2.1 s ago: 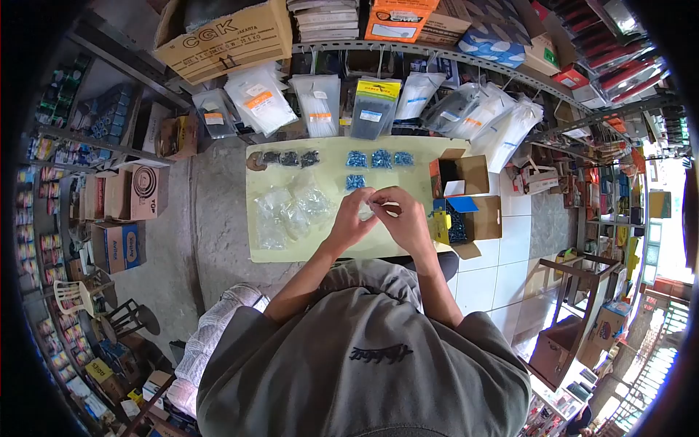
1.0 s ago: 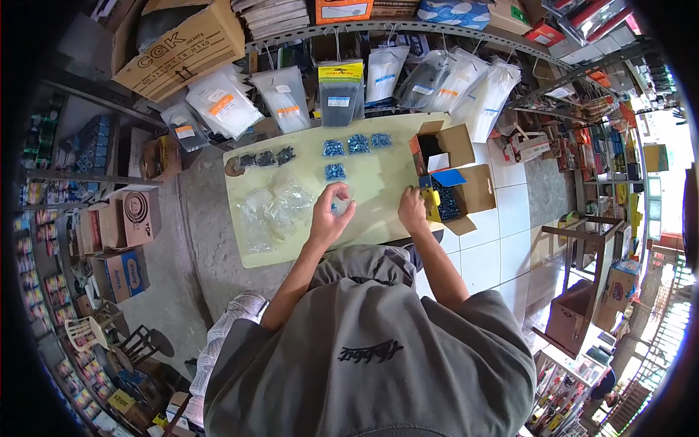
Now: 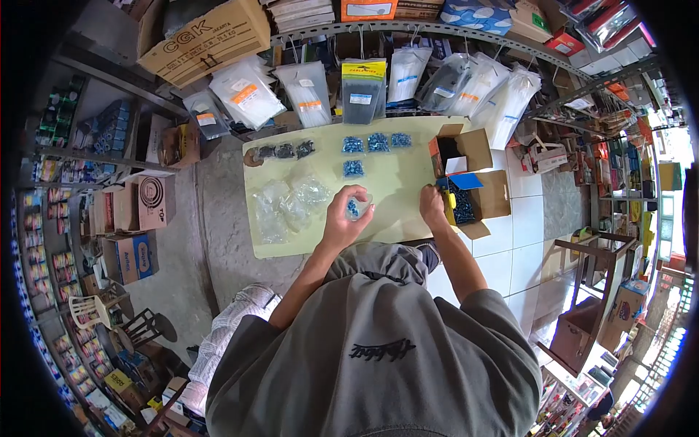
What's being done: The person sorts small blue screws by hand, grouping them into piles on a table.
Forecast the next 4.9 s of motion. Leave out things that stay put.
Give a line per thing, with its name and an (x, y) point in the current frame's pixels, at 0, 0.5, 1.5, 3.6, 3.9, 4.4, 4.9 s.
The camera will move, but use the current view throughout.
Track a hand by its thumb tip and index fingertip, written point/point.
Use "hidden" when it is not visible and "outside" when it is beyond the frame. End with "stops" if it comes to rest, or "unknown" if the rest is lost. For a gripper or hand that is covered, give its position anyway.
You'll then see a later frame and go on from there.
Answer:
right hand: (424, 197)/(426, 195) (413, 196)/(415, 194) (377, 205)/(376, 201) (455, 207)/(454, 183) (454, 203)/(451, 182) (455, 196)/(448, 181) (452, 194)/(450, 184)

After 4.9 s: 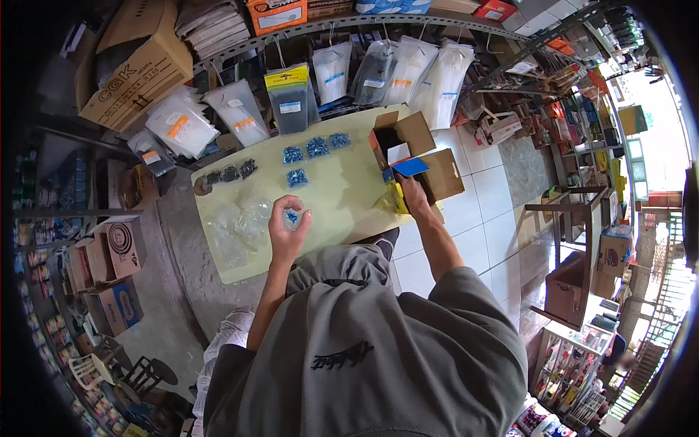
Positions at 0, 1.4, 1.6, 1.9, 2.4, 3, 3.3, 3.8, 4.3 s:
small clear plastic bag of blue screws: (292, 217) (309, 206) (308, 206) (304, 207) (303, 212) (296, 223) (295, 230) stops
handful of small blue screws: hidden (408, 182) (408, 185) (411, 185) (422, 189) (362, 180) (358, 179) (364, 178) (362, 172)
left hand: (308, 212)/(297, 200) (326, 201)/(314, 189) (324, 201)/(313, 188) (322, 202)/(310, 189) (320, 206)/(308, 193) (312, 216)/(299, 206) (310, 225)/(295, 214) stops
right hand: (401, 182)/(397, 172) (417, 163)/(409, 162) (415, 165)/(407, 165) (421, 166)/(416, 170) (429, 171)/(428, 179) (357, 165)/(359, 172) (353, 176)/(357, 176) stops

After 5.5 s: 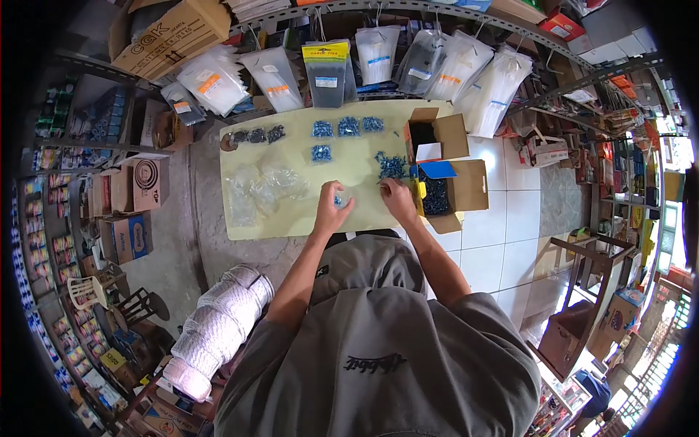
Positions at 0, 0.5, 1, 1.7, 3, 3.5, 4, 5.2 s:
left hand: (352, 200)/(341, 188) (351, 206)/(342, 188) (338, 208)/(333, 195) (325, 203)/(327, 200) (325, 200)/(322, 199) stops
right hand: (383, 188)/(383, 184) (350, 203)/(348, 195) (391, 142)/(390, 137) (381, 149)/(378, 144) (342, 202)/(338, 192) (372, 160)/(370, 154) (346, 179)/(345, 173) (381, 159)/(378, 154)

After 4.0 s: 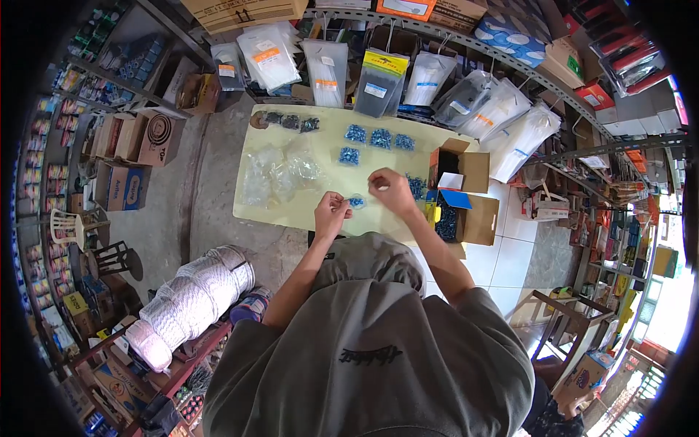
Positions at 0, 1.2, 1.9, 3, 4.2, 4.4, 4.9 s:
right hand: (373, 185)/(374, 179) (404, 177)/(402, 171) (404, 170)/(404, 165) (369, 189)/(369, 180) (361, 196)/(362, 188) (362, 199)/(364, 190) (406, 180)/(401, 173)

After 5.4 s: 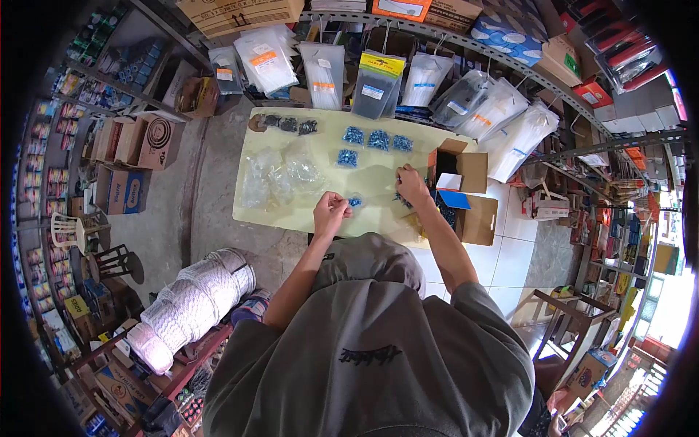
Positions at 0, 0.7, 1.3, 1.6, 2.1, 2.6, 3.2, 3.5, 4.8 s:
right hand: (400, 180)/(400, 177) (359, 202)/(359, 196) (408, 177)/(405, 170) (414, 175)/(411, 173) (408, 172)/(407, 169) (361, 196)/(358, 191) (357, 202)/(356, 195) (373, 195)/(372, 181) (370, 187)/(369, 183)

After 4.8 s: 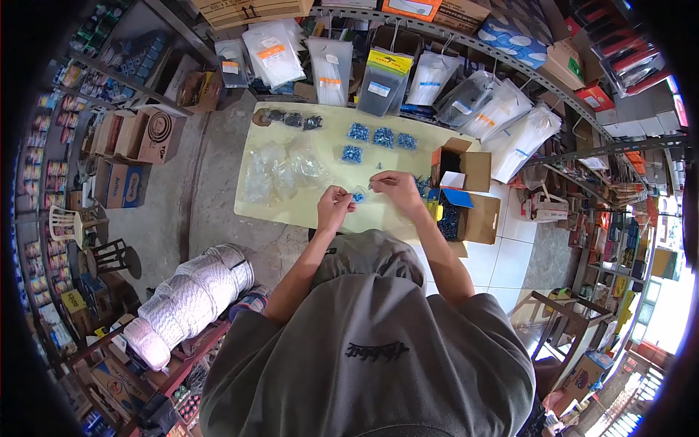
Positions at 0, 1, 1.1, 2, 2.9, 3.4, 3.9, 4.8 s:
right hand: (376, 183)/(375, 179) (381, 165)/(380, 152) (381, 165)/(378, 156) (400, 180)/(400, 171) (411, 174)/(413, 171) (361, 195)/(359, 190) (367, 186)/(366, 175) (367, 191)/(366, 187)

